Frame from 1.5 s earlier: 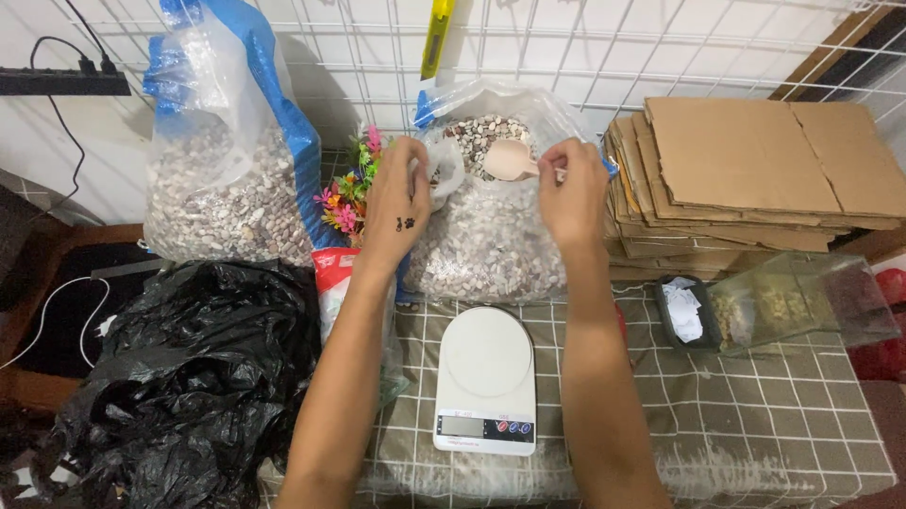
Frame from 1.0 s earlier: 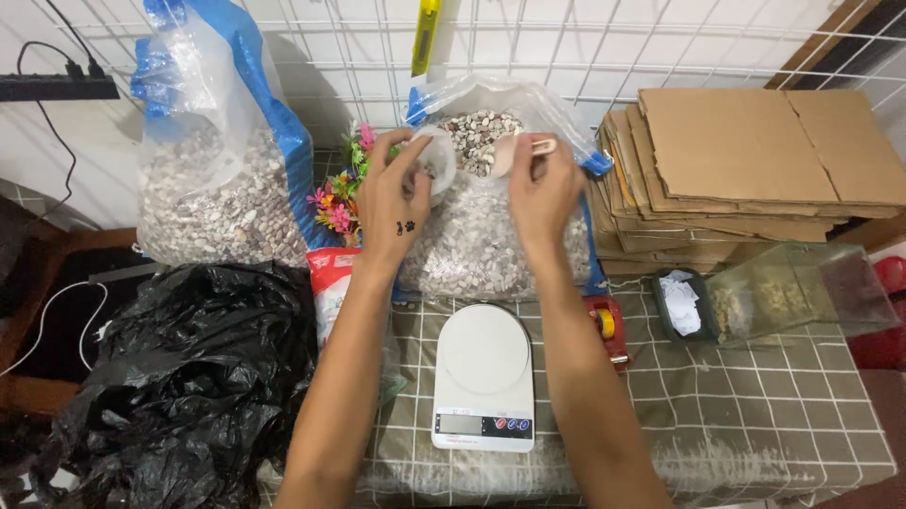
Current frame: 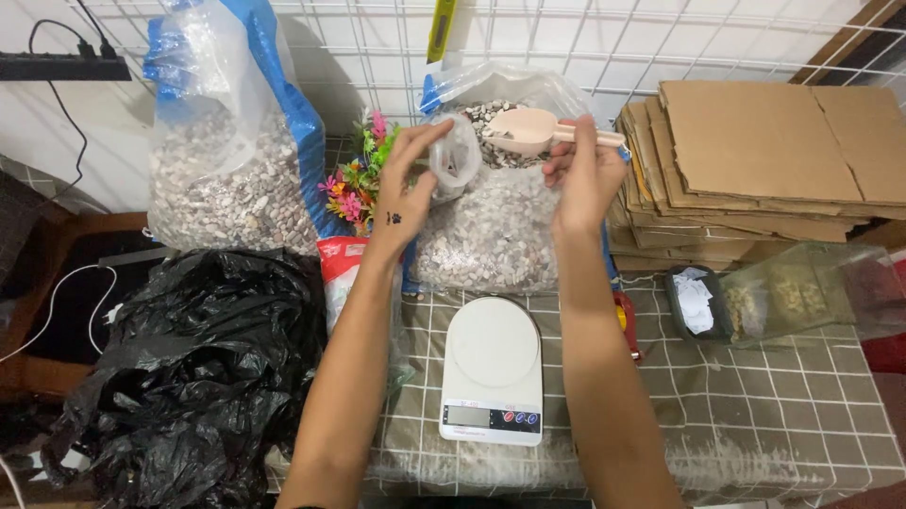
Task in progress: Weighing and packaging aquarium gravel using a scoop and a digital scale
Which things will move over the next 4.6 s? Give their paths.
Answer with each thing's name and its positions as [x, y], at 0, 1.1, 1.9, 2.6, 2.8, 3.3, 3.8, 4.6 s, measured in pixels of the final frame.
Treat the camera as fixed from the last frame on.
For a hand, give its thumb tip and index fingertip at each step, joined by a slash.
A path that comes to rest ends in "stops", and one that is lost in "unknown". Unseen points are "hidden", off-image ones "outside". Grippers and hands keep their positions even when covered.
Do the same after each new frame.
pale pink plastic scoop: [535, 131] [547, 129] [555, 136] [519, 146] [522, 143] [531, 119] [533, 136] [532, 138]
small clear plastic bag: [453, 160] [456, 146] [451, 146] [453, 147] [452, 147] [447, 145] [444, 147] [437, 150]
left hand: [430, 177]/[448, 127] [446, 168]/[444, 142] [446, 158]/[440, 144] [445, 158]/[448, 138] [443, 155]/[444, 141] [438, 152]/[438, 137] [441, 152]/[435, 132] [434, 151]/[418, 130]
right hand: [586, 117]/[560, 125] [553, 125]/[552, 122] [574, 129]/[569, 130] [540, 144]/[531, 142] [550, 141]/[538, 140] [564, 118]/[551, 114] [551, 135]/[539, 132] [572, 141]/[555, 139]

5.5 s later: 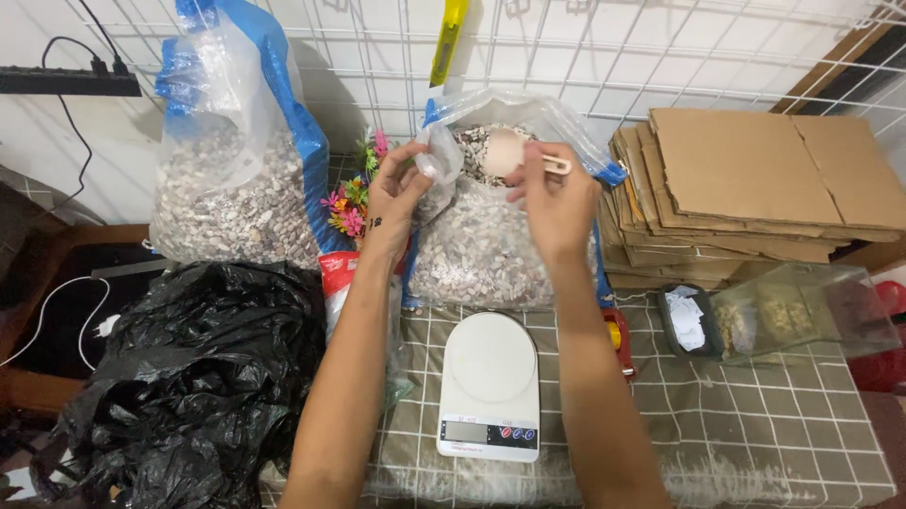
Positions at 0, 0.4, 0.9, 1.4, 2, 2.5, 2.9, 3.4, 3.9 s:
pale pink plastic scoop: [515, 156] [508, 169] [526, 160] [484, 148] [509, 149] [516, 167] stops
small clear plastic bag: [437, 170] [439, 169] [439, 169] [437, 174] [438, 170] [439, 171] [446, 172] [454, 206] [580, 244]
left hand: [433, 170]/[422, 148] [435, 170]/[425, 147] [432, 168]/[424, 146] [432, 168]/[424, 145] [432, 169]/[422, 146] [433, 165]/[424, 147] [445, 179]/[438, 163] [438, 212]/[449, 165] [499, 265]/[508, 251]
right hand: [531, 155]/[526, 152] [530, 166]/[528, 168] [556, 159]/[548, 168] [514, 153]/[508, 148] [524, 157]/[524, 144] [533, 183]/[547, 183] [483, 206]/[489, 180] [455, 195]/[460, 173] [610, 217]/[609, 198]

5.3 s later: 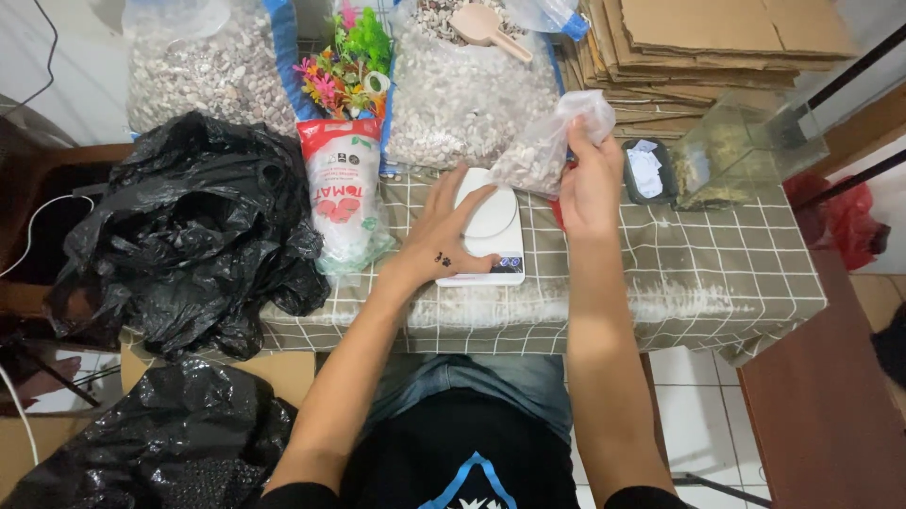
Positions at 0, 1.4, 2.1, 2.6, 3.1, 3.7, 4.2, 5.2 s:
pale pink plastic scoop: [486, 28] [486, 28] [486, 28] [486, 28] [486, 28] [490, 31] [579, 72] [570, 90]
small clear plastic bag: [549, 146] [515, 166] [485, 170] [479, 160] [479, 160] [479, 160] [479, 160] [495, 159]
left hand: [500, 265]/[495, 186] [437, 176]/[461, 156] [436, 187]/[457, 167] [425, 178]/[446, 137] [438, 105]/[450, 80] [439, 128]/[452, 104] [444, 123]/[454, 103] [479, 174]/[492, 109]
right hand: [572, 115]/[577, 107] [539, 133]/[542, 124] [502, 127]/[503, 122] [532, 144]/[544, 116] [568, 93]/[582, 64] [513, 53]/[512, 48] [640, 85]/[629, 73] [632, 84]/[617, 75]

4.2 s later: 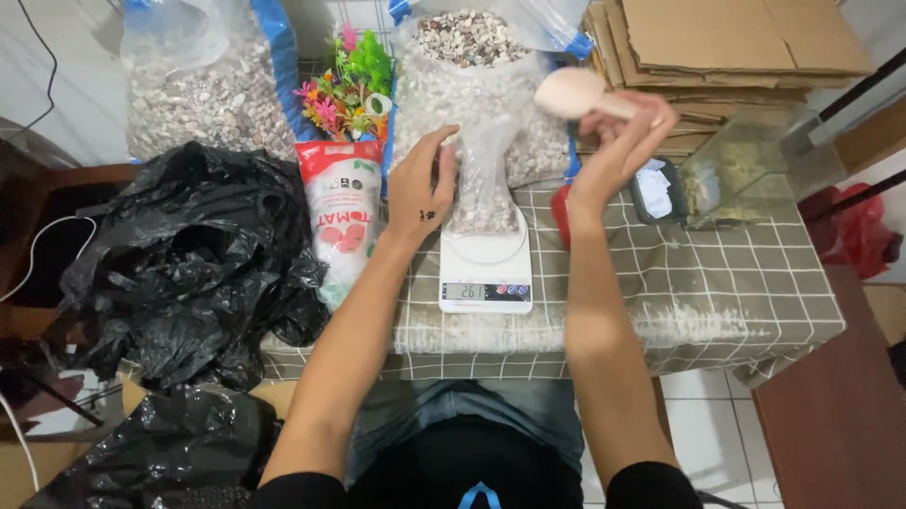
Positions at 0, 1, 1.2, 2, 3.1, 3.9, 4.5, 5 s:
pale pink plastic scoop: [583, 96] [578, 112] [575, 131] [555, 152] [542, 150] [550, 143] [546, 164] [519, 175]
small clear plastic bag: [484, 184] [498, 183] [500, 190] [502, 203] [509, 184] [509, 208] [498, 210] [499, 205]
left hand: [447, 150]/[457, 130] [483, 201]/[495, 136] [471, 199]/[494, 140] [473, 174]/[511, 147] [523, 226]/[503, 205] [549, 160]/[548, 157] [492, 223]/[494, 179] [496, 225]/[490, 177]
right hand: [648, 111]/[635, 99] [638, 107]/[622, 98] [636, 107]/[617, 98] [595, 103]/[576, 102] [579, 108]/[569, 108] [572, 109]/[558, 115] [582, 110]/[563, 117] [543, 119]/[532, 127]

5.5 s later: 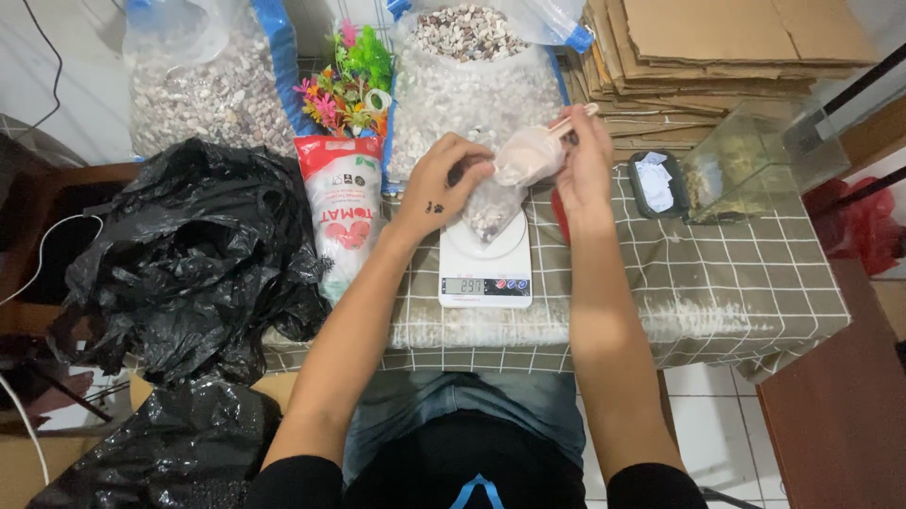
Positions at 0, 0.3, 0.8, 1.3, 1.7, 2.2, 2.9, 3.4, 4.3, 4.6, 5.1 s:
pale pink plastic scoop: [538, 148] [562, 136] [532, 21] [563, 111] [580, 111] [536, 143] [540, 155] [538, 161] [523, 165] [523, 165] [539, 151]
small clear plastic bag: [500, 195] [501, 188] [486, 173] [487, 173] [496, 178] [497, 188] [502, 194] stops
left hand: [493, 168]/[494, 154] [475, 166]/[490, 137] [453, 146]/[469, 131] [454, 144]/[467, 122] [472, 159]/[479, 161] [509, 180]/[503, 144] [512, 226]/[518, 142] [514, 232]/[517, 142] [513, 224]/[525, 143] [507, 226]/[527, 156] [509, 176]/[523, 152]
right hand: [580, 107]/[567, 113] [607, 103]/[595, 109] [564, 11]/[564, 4] [623, 88]/[612, 79] [655, 95]/[637, 90] [587, 93]/[577, 100] [585, 95]/[566, 103] [570, 95]/[553, 105] [554, 114]/[548, 125] [550, 120]/[549, 126] [587, 110]/[577, 117]

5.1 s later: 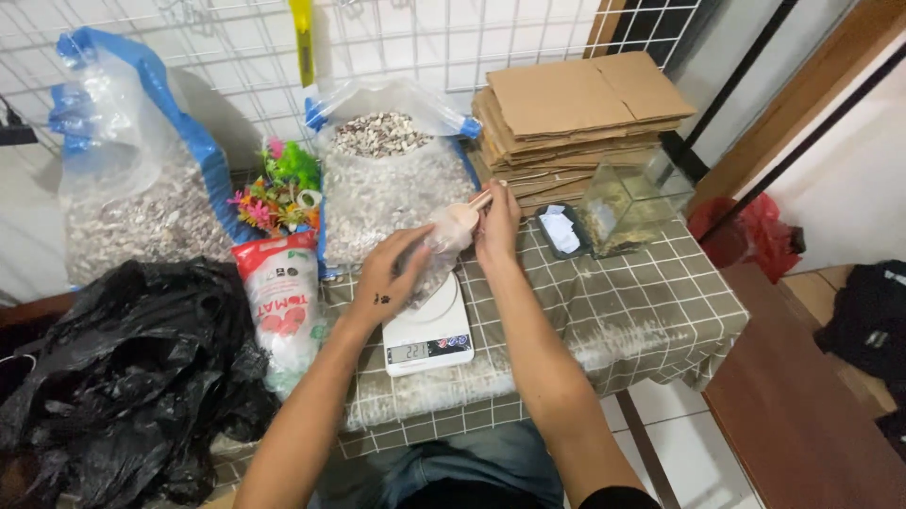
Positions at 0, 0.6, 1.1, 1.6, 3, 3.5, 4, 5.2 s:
pale pink plastic scoop: [462, 219] [454, 219] [466, 210] [472, 204] [486, 212] [462, 229] [486, 216] [461, 227]
left hand: [428, 246]/[437, 225] [426, 247]/[433, 212] [406, 252]/[419, 211] [400, 249]/[418, 209] [429, 251]/[434, 221] [438, 254]/[435, 225] [427, 236]/[427, 226] [434, 241]/[431, 213]
right hand: [493, 180]/[486, 186] [485, 175]/[476, 184] [504, 173]/[494, 181] [520, 169]/[508, 175] [537, 173]/[518, 172] [486, 180]/[476, 190] [522, 167]/[508, 177] [481, 177]/[469, 187]

